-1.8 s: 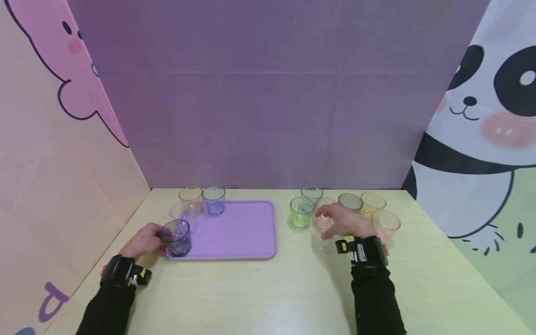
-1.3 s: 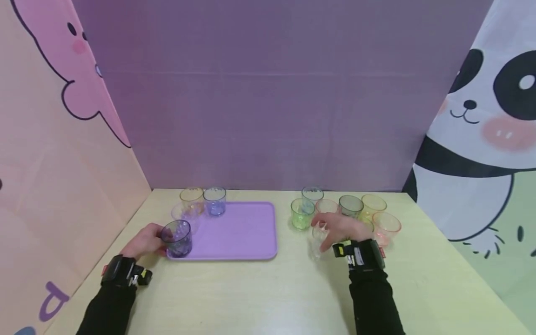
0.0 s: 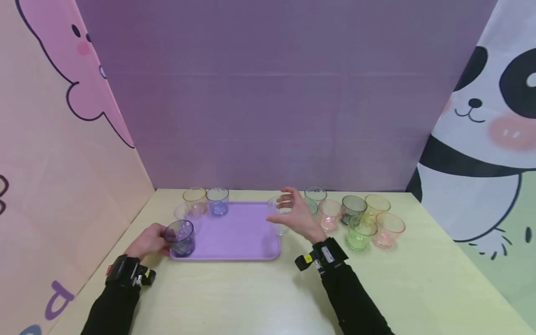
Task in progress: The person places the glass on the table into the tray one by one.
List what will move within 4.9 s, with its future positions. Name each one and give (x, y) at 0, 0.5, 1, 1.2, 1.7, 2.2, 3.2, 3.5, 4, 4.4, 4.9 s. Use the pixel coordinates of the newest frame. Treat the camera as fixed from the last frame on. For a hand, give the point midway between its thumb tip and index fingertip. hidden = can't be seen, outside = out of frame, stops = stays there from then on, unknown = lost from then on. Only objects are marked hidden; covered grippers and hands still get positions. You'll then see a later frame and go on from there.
clear colorless glass: (281, 216) (262, 218) (242, 220) (238, 219) (222, 220) (217, 221) stops
right hand: (275, 205) (256, 206) (238, 208) (234, 207) (219, 210) (216, 212) (215, 214) (214, 214) (215, 216) (219, 219) (228, 210)

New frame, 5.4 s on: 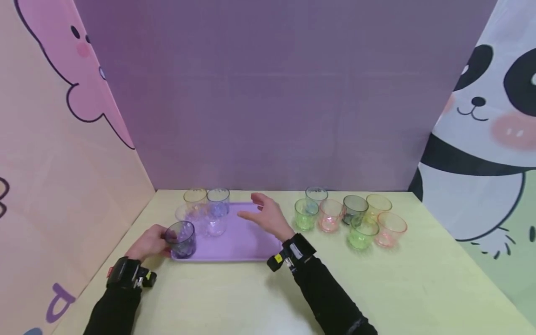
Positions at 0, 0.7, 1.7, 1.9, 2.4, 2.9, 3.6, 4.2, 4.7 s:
green glass: (306, 215) hidden (304, 215) (300, 215) (295, 216) (289, 212) (272, 211) (247, 220) (229, 229)
right hand: (248, 203) (286, 197) (302, 205) (298, 207) (294, 216) (288, 206) (267, 205) (243, 215) (226, 226)

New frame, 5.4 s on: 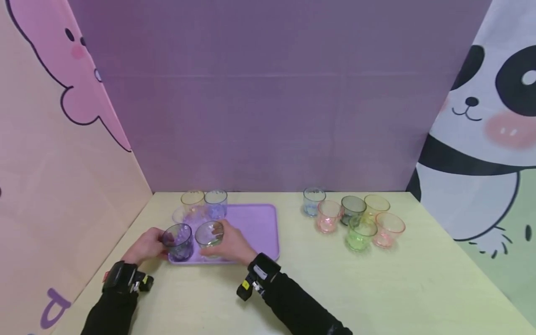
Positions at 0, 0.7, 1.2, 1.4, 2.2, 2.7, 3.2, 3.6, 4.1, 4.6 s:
right hand: (209, 237) (205, 242) (207, 242) (207, 243) (208, 245) (216, 243) (235, 231) (249, 224) (274, 213) (304, 205)

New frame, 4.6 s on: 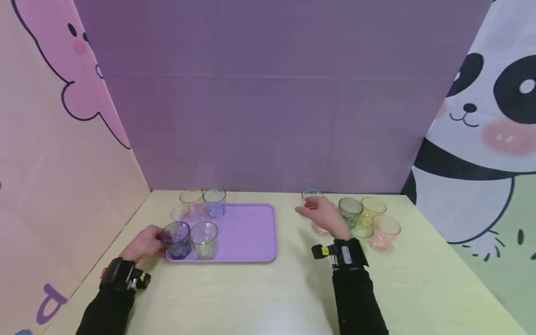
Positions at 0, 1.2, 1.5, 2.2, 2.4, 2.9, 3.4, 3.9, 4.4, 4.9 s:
green glass: (362, 232) (362, 232) (356, 235) (349, 212) (344, 211) (325, 208) (294, 213) (267, 209) (252, 207) (247, 206)
right hand: (303, 205) (351, 226) (353, 230) (347, 202) (342, 201) (319, 198) (288, 205) (263, 200) (247, 200) (243, 200)

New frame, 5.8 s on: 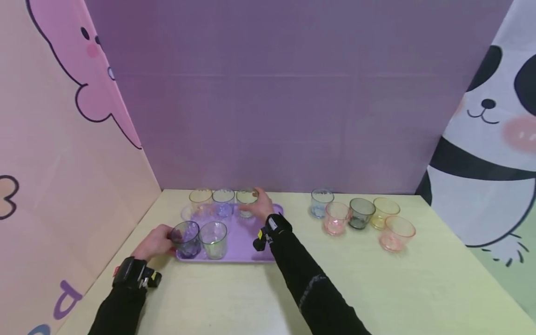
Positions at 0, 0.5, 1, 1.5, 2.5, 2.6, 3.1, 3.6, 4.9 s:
right hand: (248, 197) (247, 197) (248, 196) (248, 197) (265, 204) (266, 204) (279, 206) (299, 199) (336, 214)

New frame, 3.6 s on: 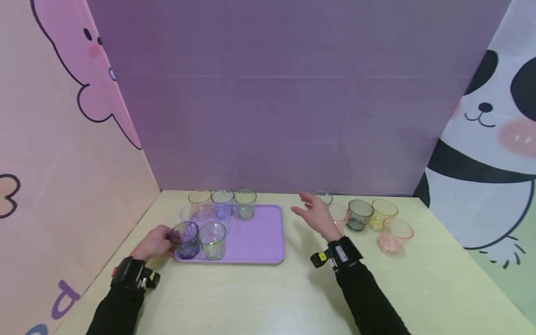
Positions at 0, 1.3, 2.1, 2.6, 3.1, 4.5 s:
pink glass: (338, 217) (334, 220) (321, 225) (316, 217) (297, 218) (248, 223)
right hand: (298, 200) (334, 215) (320, 214) (310, 208) (291, 209) (246, 217)

